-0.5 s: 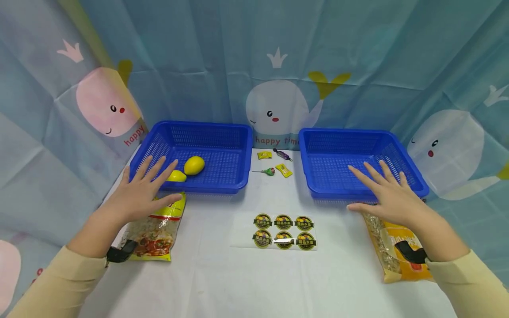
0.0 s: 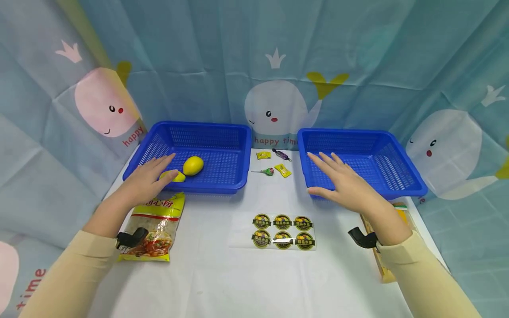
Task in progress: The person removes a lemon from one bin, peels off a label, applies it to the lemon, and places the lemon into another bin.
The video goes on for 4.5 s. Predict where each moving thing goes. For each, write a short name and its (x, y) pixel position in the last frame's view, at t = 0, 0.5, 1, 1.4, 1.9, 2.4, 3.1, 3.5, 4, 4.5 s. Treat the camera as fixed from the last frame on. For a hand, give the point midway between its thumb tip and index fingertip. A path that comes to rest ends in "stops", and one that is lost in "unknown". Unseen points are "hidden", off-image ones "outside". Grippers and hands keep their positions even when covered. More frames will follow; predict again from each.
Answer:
yellow lemon: (173, 177) (173, 177) (173, 177) (173, 177) (176, 178) (173, 174) (184, 162) (208, 170) (240, 184) (262, 189)
left hand: (169, 164) (170, 163) (174, 169) (172, 171) (170, 175) (169, 171) (179, 157) (203, 163) (234, 179) (253, 190)
right hand: (305, 174) (267, 168) (243, 168) (232, 173) (231, 175) (231, 175) (232, 170) (232, 170) (238, 184) (261, 191)

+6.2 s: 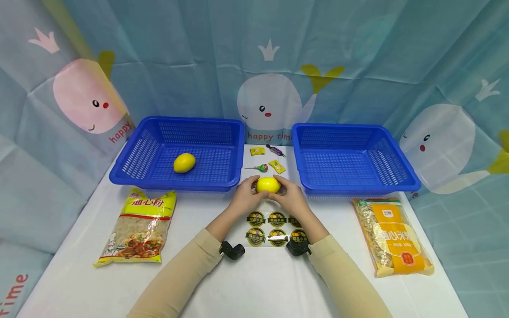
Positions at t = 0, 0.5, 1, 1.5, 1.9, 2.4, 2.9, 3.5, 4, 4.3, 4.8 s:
round black and gold label: (255, 218) (255, 218) (255, 218) (255, 218) (258, 219) (257, 214) (257, 211) (256, 212) (255, 210) stops
left hand: (259, 184) (258, 185) (252, 194) (250, 209) (249, 213) (250, 213) (249, 211) (248, 212) (248, 209) stops
right hand: (265, 185) (266, 186) (274, 191) (269, 210) (269, 218) (265, 211) (266, 214) (263, 213) (264, 196) (258, 186) (260, 185)

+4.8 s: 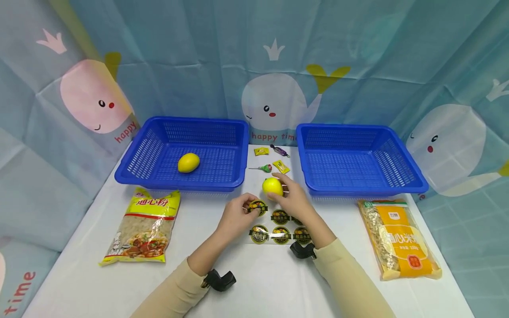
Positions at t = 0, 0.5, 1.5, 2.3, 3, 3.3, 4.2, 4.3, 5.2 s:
yellow lemon: (273, 187) (271, 200) (272, 203) (271, 202) (271, 202) stops
round black and gold label: (257, 208) (257, 204) (261, 204) (266, 204) (269, 204) (270, 206) (274, 204) stops
right hand: (264, 186) (265, 194) (266, 198) (269, 196) (269, 195) (269, 196) (271, 193) stops

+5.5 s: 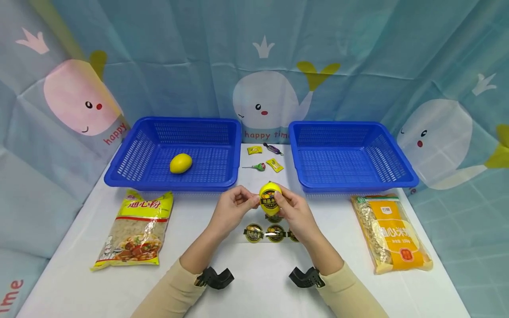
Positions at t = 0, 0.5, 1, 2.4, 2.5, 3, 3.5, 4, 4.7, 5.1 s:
yellow lemon: (270, 199) (271, 202) (272, 203) (280, 202) (282, 200) (296, 181) (307, 170) (360, 168) stops
round black and gold label: (270, 200) (271, 204) (271, 205) (281, 204) (283, 202) (298, 183) (308, 169) (338, 169) hidden hidden
left hand: (253, 199) (265, 198) (264, 199) (275, 199) (276, 197) (291, 177) (302, 165) (300, 167) (292, 175) (280, 171)
right hand: (268, 189) (270, 190) (305, 172) (403, 169) (402, 172) (401, 173) (400, 174) (400, 174) (400, 174) (398, 163)

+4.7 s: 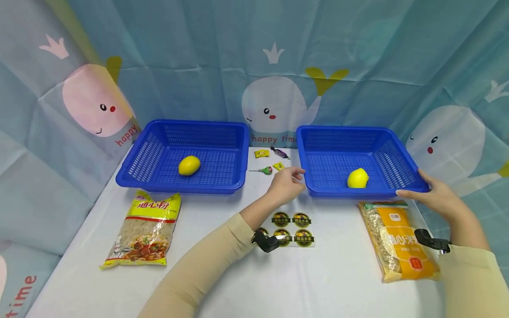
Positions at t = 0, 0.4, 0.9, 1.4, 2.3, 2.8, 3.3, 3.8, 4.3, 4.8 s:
yellow lemon: (189, 165) (189, 165) (189, 165) (189, 165) (190, 165) (190, 164) (190, 163) (188, 155) (209, 157) (243, 178)
left hand: (299, 179) (287, 175) (250, 157) (216, 140) (188, 155) (185, 161) (185, 162) (183, 152) (203, 156) (240, 175)
right hand: (410, 180) (407, 168) (350, 162) (283, 164) (235, 168) (233, 174) (233, 174) (235, 173) (241, 170) (251, 178)

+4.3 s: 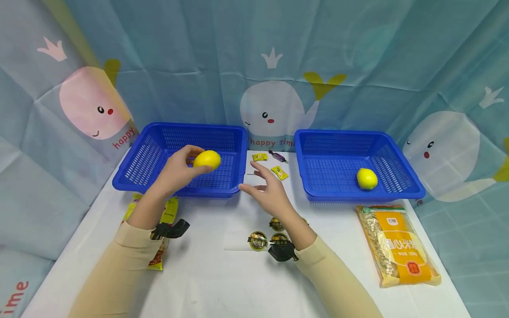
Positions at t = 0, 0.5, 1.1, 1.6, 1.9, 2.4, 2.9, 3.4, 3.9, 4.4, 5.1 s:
yellow lemon: (207, 161) (241, 181) (268, 192) (272, 199) (270, 193) stops
round black and gold label: (257, 240) (257, 240) (257, 240) (257, 240) (257, 240) (257, 240) (257, 240) (257, 240) (257, 240) (257, 237) (258, 223)
left hand: (201, 159) (238, 179) (262, 193) (266, 198) (263, 193) (260, 191) (258, 194) (254, 208) (257, 236) (253, 237) (253, 218)
right hand: (239, 173) (249, 181) (271, 194) (272, 199) (270, 192) (271, 191) (272, 192) (273, 214) (272, 221) stops

